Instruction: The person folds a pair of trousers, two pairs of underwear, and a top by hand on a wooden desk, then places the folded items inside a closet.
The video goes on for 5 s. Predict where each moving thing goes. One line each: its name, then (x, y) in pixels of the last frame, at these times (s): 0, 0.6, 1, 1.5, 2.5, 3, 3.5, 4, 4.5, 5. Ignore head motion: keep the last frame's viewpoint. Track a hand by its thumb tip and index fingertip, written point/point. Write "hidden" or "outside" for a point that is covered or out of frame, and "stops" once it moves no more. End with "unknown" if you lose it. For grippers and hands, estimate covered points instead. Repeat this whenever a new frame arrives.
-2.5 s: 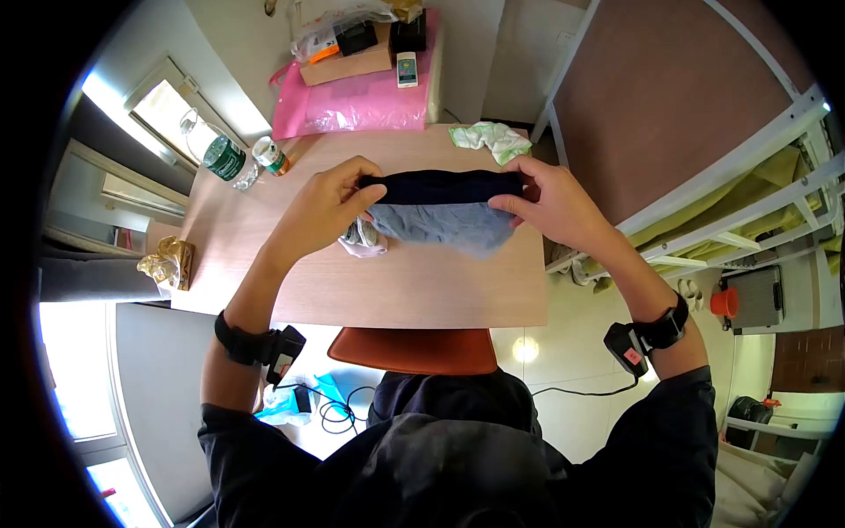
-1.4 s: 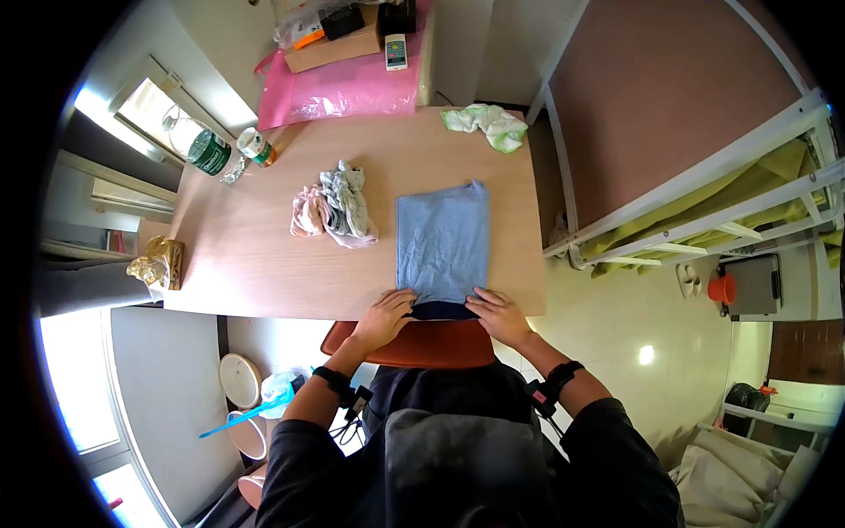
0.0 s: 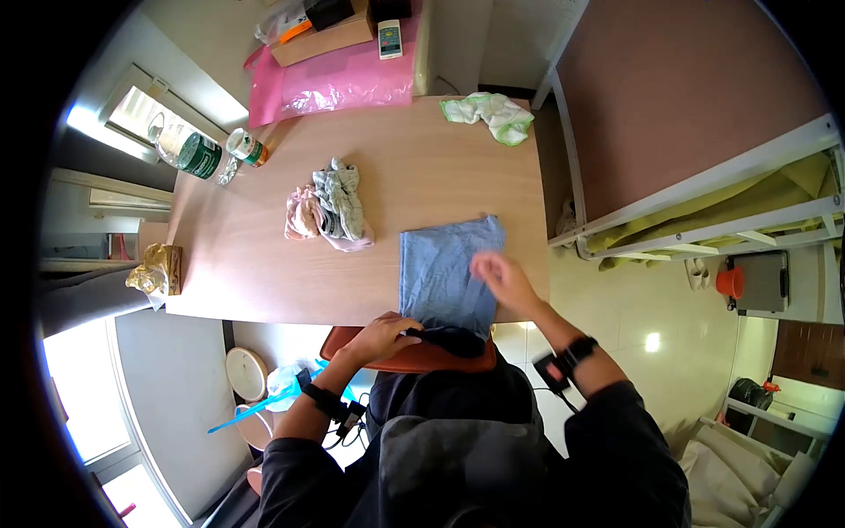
blue boxer shorts with navy waistband: (446, 284) (457, 268) (453, 253) (426, 215) stops
gray patterned boxer shorts: (339, 199) (339, 199) (339, 199) (339, 199) (327, 193) (358, 273) (422, 341) (400, 322) (409, 310) (431, 276)
left hand: (415, 338)/(417, 328) (413, 286)/(409, 276) (417, 238)/(410, 230) (447, 257)/(447, 231) (323, 218)/(307, 201) (321, 256)/(345, 247) (383, 318)/(384, 296) (384, 305)/(388, 289) (359, 286)/(370, 269) (337, 273)/(340, 244)
right hand: (479, 273)/(473, 253) (483, 299)/(489, 286) (482, 229)/(493, 219) (459, 259)/(462, 234) (440, 223)/(446, 194) (374, 297)/(377, 253) (418, 337)/(411, 296) (409, 327)/(398, 287) (454, 295)/(432, 273) (533, 254)/(509, 229)

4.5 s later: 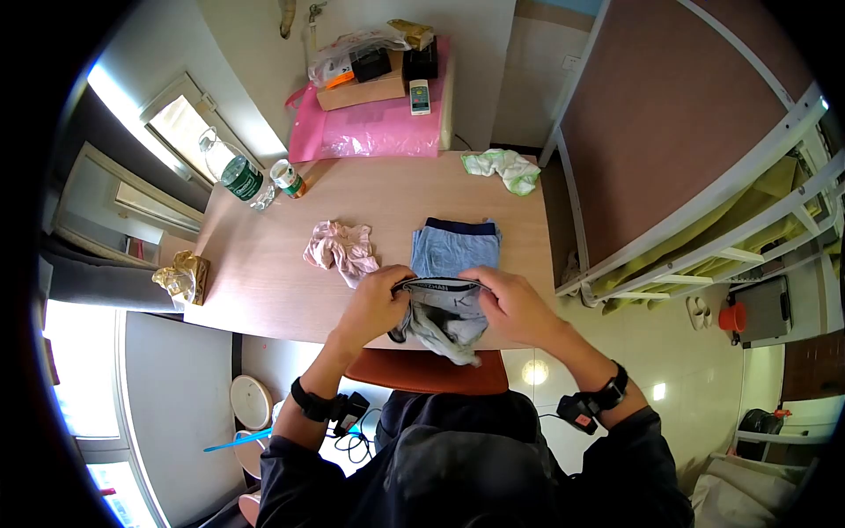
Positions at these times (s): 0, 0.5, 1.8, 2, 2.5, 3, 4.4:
gray patterned boxer shorts: (442, 314) (464, 282) (444, 234) (440, 218) (430, 225) (449, 310) (426, 298)
left hand: (403, 290)/(413, 278) (387, 276)/(391, 253) (284, 234)/(278, 222) (282, 216)/(272, 210) (291, 194)/(299, 186) (443, 274)/(439, 264) (342, 282)/(345, 268)
right hand: (484, 294)/(467, 275) (544, 254)/(526, 236) (593, 202)/(606, 194) (596, 179)/(612, 174) (572, 182)/(577, 186) (449, 267)/(459, 273) (469, 298)/(480, 276)

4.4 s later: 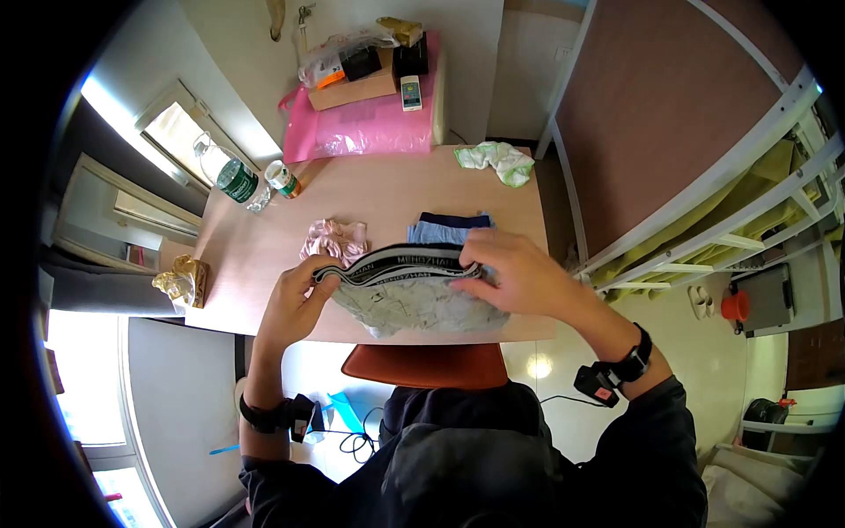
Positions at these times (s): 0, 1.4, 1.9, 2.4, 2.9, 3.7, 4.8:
gray patterned boxer shorts: (416, 290) (438, 240) (451, 323) (446, 274) (448, 295) (449, 303) (448, 233)
left hand: (333, 278)/(336, 264) (359, 246)/(358, 232) (408, 278)/(406, 275) (413, 241)/(408, 234) (415, 316)/(420, 305) (417, 306)/(405, 291) (448, 247)/(442, 223)
right hand: (459, 289)/(469, 267) (497, 233)/(500, 209) (487, 279)/(489, 277) (481, 233)/(483, 227) (490, 319)/(488, 307) (482, 303)/(508, 287) (462, 249)/(466, 224)

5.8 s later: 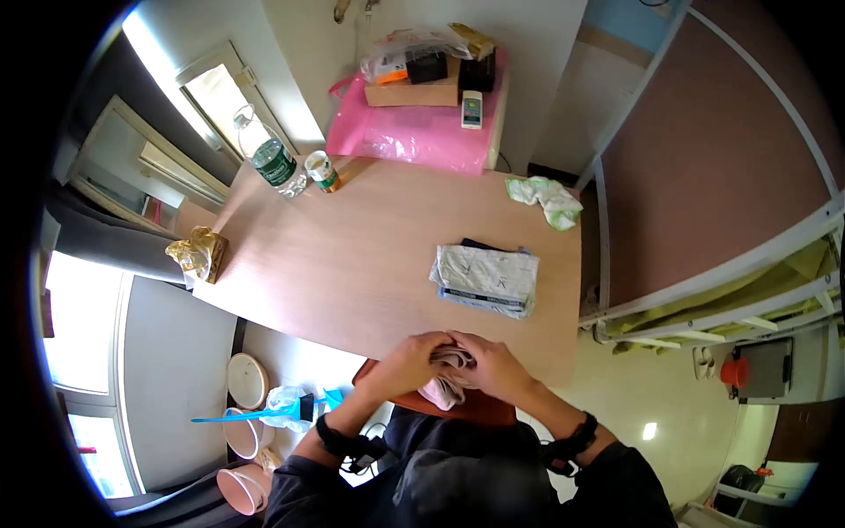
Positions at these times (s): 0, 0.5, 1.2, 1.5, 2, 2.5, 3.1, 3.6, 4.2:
pink boxer shorts: (448, 374) (489, 341) (507, 342) (501, 308) (494, 308) (475, 266) (349, 308) (336, 279) (338, 278)
left hand: (451, 362)/(451, 342) (406, 339)/(412, 332) (516, 358)/(508, 350) (376, 270)/(386, 278) (363, 233)/(373, 241) (291, 231)/(305, 238) (252, 229)/(255, 230) (293, 268)/(289, 248) (286, 310)/(281, 284)
right hand: (453, 365)/(451, 330) (566, 333)/(565, 340) (542, 376)/(541, 373) (645, 308)/(631, 311) (642, 272)/(627, 280) (665, 263)/(646, 262) (432, 226)/(439, 230) (384, 287)/(395, 262) (399, 316)/(408, 290)

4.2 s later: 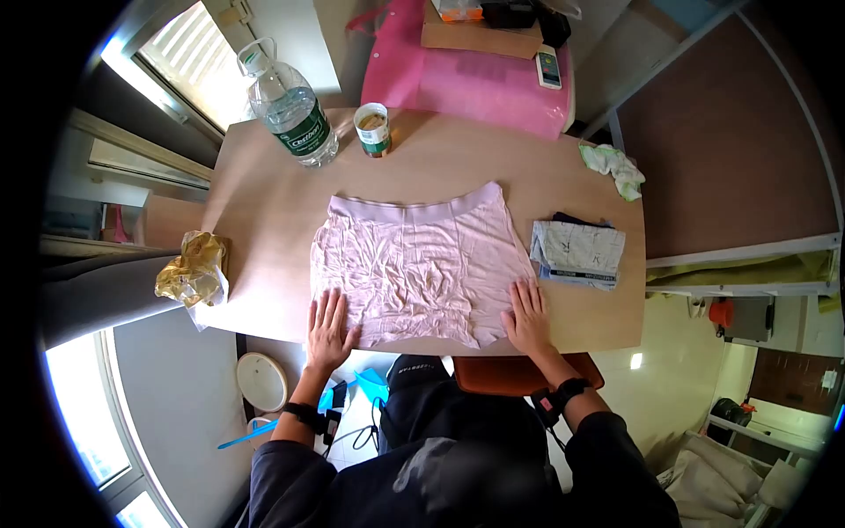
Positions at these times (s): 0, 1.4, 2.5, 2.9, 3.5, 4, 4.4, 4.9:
pink boxer shorts: (420, 271) (545, 308) (562, 427) (581, 408) (521, 363) (498, 214) (506, 315) (462, 222)
left hand: (355, 323)/(340, 291) (558, 351)/(541, 321) (480, 444)/(492, 410) (449, 405)/(471, 357) (411, 301)/(431, 298) (381, 134)/(409, 130) (421, 273)/(425, 237) (379, 135)/(386, 138)
right hand: (505, 306)/(514, 277) (565, 353)/(557, 335) (646, 445)/(667, 427) (698, 444)/(730, 403) (628, 360)/(647, 338) (621, 234)/(631, 209) (615, 324)/(628, 313) (579, 181)/(589, 165)

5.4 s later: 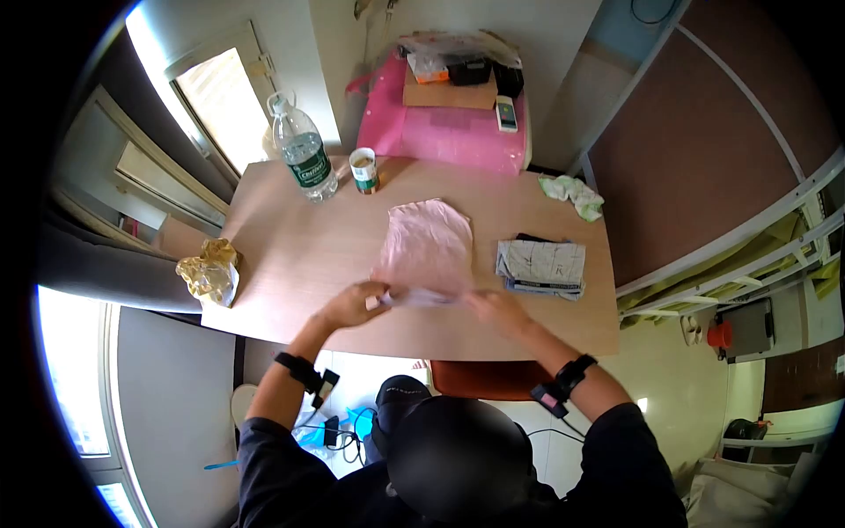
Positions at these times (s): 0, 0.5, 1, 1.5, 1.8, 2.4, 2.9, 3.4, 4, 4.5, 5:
blue boxer shorts with navy waistband: (535, 239) (535, 239) (535, 239) (535, 239) (535, 239) (535, 239) (535, 239) (539, 272) (542, 314) (530, 369) outside
gray patterned boxer shorts: (541, 265) (541, 265) (541, 265) (541, 265) (541, 265) (541, 265) (541, 265) (541, 265) (572, 271) (584, 348) outside
pink boxer shorts: (426, 251) (433, 301) (432, 281) (437, 291) (433, 301) (478, 243) (549, 256) (557, 246) (543, 276) (553, 339) outside
left hand: (386, 307)/(389, 293) (396, 337)/(391, 336) (421, 277)/(417, 257) (438, 305)/(433, 276) (438, 319)/(431, 289) (490, 265)/(472, 239) (542, 277)/(540, 257) (553, 256)/(552, 233) (534, 280)/(523, 256) (536, 335)/(538, 309) (547, 479)/(556, 473)
right hand: (469, 304)/(470, 299) (473, 337)/(473, 329) (455, 280)/(459, 258) (461, 291)/(482, 284) (448, 300)/(458, 296) (502, 229)/(508, 218) (577, 258)/(583, 254) (560, 255)/(564, 236) (558, 281)/(577, 277) (576, 352)/(580, 342) outside

